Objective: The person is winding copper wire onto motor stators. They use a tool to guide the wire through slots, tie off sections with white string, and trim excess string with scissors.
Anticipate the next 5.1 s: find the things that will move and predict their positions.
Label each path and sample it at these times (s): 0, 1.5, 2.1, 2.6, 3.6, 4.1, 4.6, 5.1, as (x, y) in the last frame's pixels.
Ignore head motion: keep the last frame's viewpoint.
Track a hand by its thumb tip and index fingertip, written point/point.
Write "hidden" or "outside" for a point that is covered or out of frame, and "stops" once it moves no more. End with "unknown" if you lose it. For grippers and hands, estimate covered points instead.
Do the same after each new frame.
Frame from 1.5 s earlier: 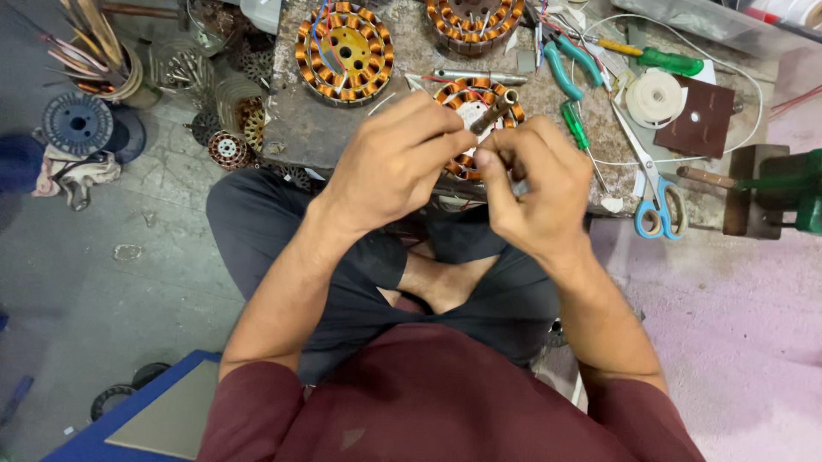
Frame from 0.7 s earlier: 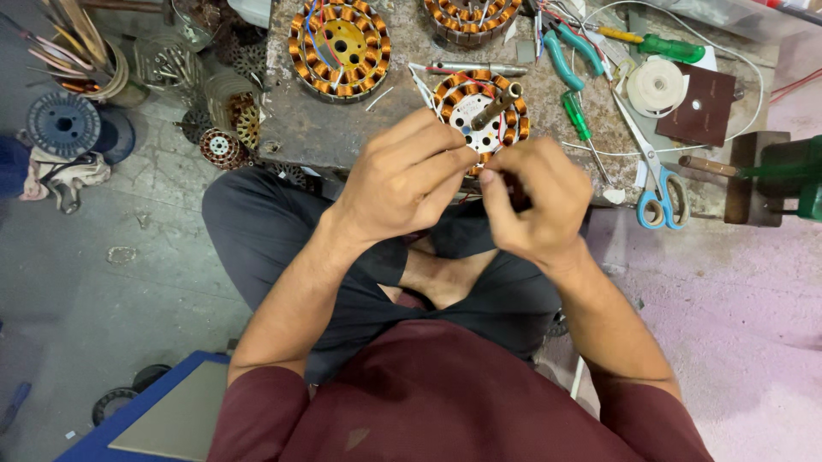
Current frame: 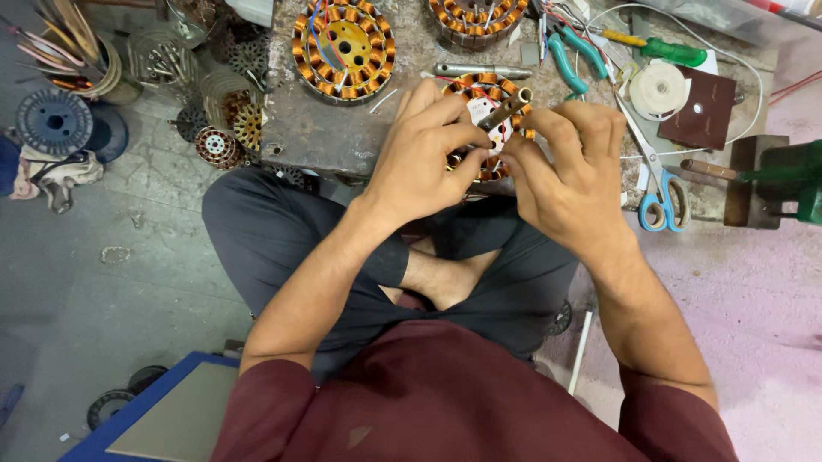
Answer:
left hand: (481, 158)/(482, 148) (478, 164)/(479, 150) (468, 143)/(463, 130) (463, 140)/(458, 131) stops
right hand: (508, 162)/(512, 141) (507, 153)/(512, 148) (501, 160)/(478, 135) (491, 156)/(485, 147) (482, 147)/(476, 137) (486, 135)/(481, 127) (487, 124)/(486, 117) (485, 129)/(484, 124)

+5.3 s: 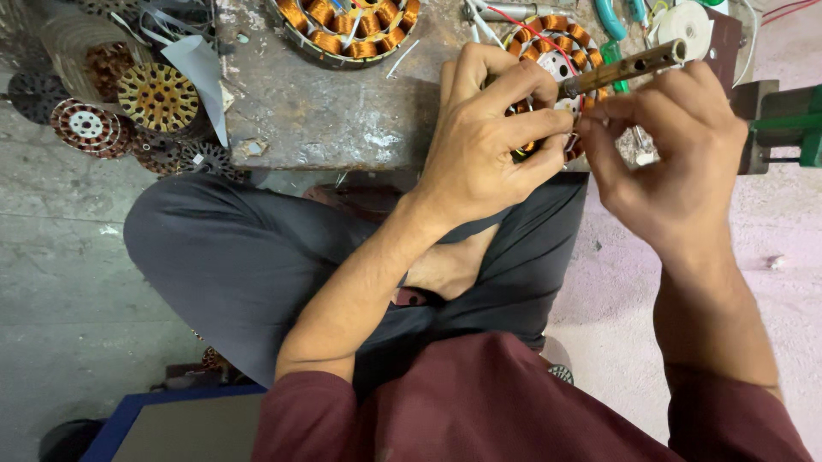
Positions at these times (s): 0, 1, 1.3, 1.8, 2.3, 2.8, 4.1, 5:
right hand: (593, 123)/(603, 118) (606, 145)/(605, 129) (584, 160)/(596, 151) (590, 147)/(600, 145) (591, 140)/(598, 136) (593, 147)/(599, 141) (592, 153)/(605, 137) (600, 128)/(614, 118)

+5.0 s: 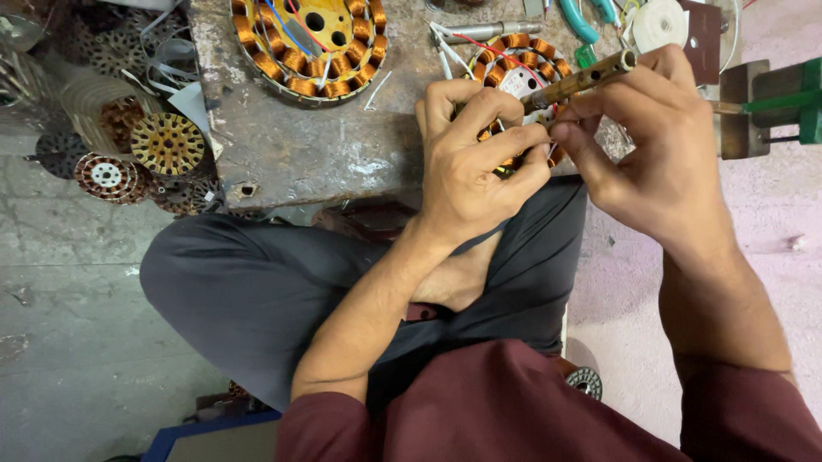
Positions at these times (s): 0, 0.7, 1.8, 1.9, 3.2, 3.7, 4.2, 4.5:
blue-handled scissors: hidden hidden (667, 119) (663, 127) (610, 263) (656, 127) (758, 159) (758, 159)
left hand: (542, 152)/(544, 136) (545, 151)/(545, 140) (544, 159)/(545, 152) (544, 153)/(547, 147) (573, 152)/(580, 148) (524, 197)/(515, 169) (482, 140)/(497, 113) (464, 169)/(471, 155)
right hand: (563, 132)/(573, 122) (568, 152)/(572, 131) (674, 176)/(686, 153) (678, 185)/(693, 164) (670, 295)/(589, 319) (647, 180)/(668, 169) (567, 226)/(583, 215) (545, 196)/(581, 187)

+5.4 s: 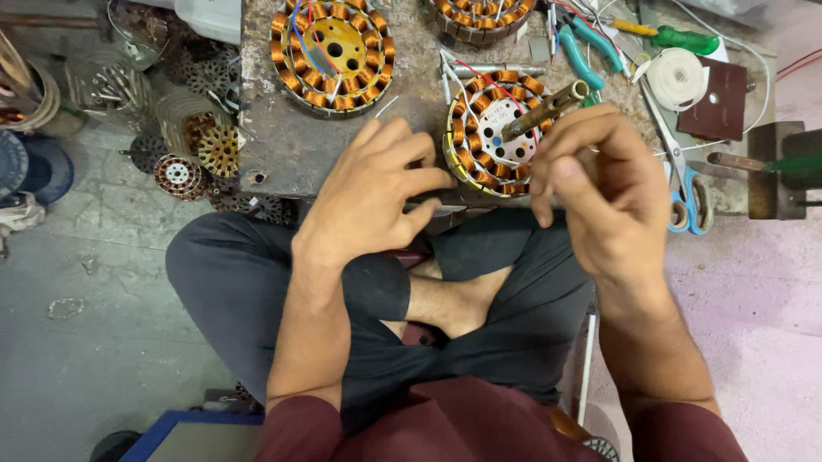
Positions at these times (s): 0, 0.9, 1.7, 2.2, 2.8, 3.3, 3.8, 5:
left hand: (435, 210)/(443, 185) (480, 155)/(480, 142) (496, 188)/(513, 165) (500, 180)/(509, 166) (500, 179)/(502, 168) (502, 183)/(506, 170) (497, 180)/(501, 166) (499, 186)/(502, 176)
right hand: (563, 159)/(564, 159) (519, 178)/(515, 167) (532, 168)/(538, 163) (528, 170)/(535, 163) (529, 172)/(532, 167) (535, 167)/(538, 163) (533, 197)/(522, 184) (527, 164)/(530, 164)

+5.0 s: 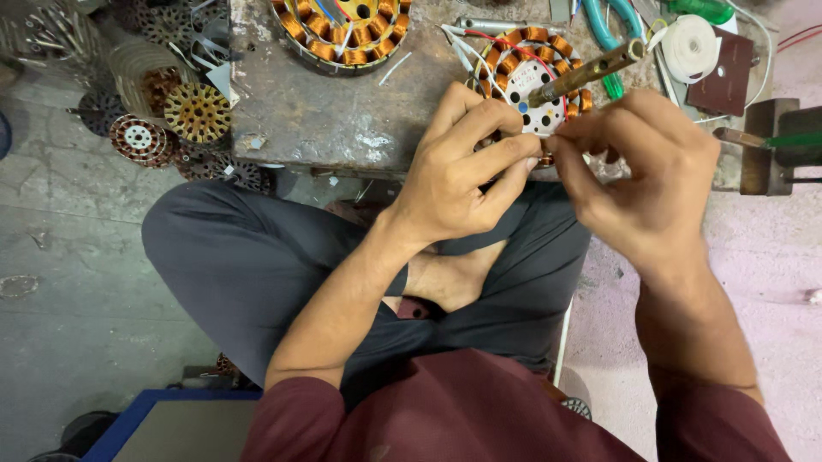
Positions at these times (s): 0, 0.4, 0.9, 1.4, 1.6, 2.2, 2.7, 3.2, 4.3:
right hand: (560, 134)/(566, 134) (545, 182)/(549, 173) (556, 150)/(561, 145) (554, 136)/(564, 133) (548, 180)/(554, 174) (550, 180)/(558, 168) (557, 165)/(562, 164) (562, 153)/(572, 148) (556, 145)/(571, 140)

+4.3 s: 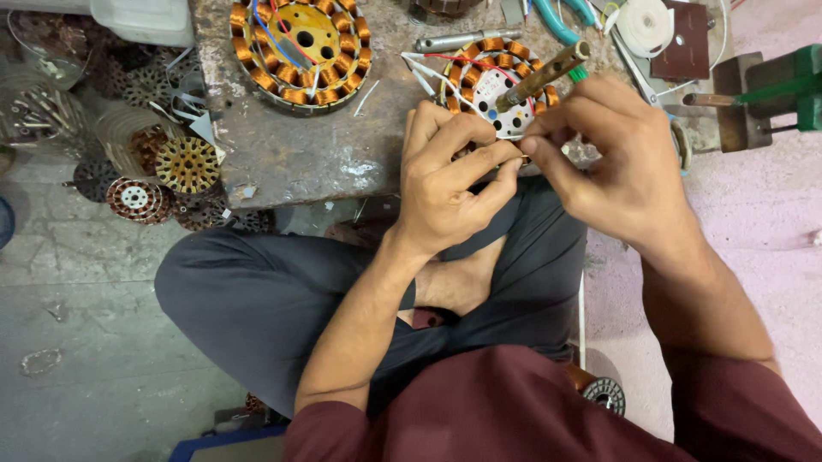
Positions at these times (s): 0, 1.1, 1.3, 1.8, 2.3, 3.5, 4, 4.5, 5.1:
blue-handled scissors: (646, 90) (646, 90) (646, 90) (646, 90) (646, 90) (646, 90) (646, 90) (655, 110) (694, 153)
left hand: (515, 163)/(514, 151) (513, 163)/(514, 153) (509, 165)/(512, 153) (510, 165)/(511, 154) (510, 166)/(512, 152) (513, 164)/(515, 150) (511, 166)/(515, 152) (516, 166)/(523, 158) (534, 170)/(539, 166)
right hand: (530, 144)/(543, 138) (528, 161)/(532, 155) (537, 171)/(547, 161) (531, 152)/(541, 145) (530, 153)/(536, 143) (535, 146)/(545, 139) (535, 155)/(545, 145) (658, 146)/(672, 131) (683, 187)/(684, 170)

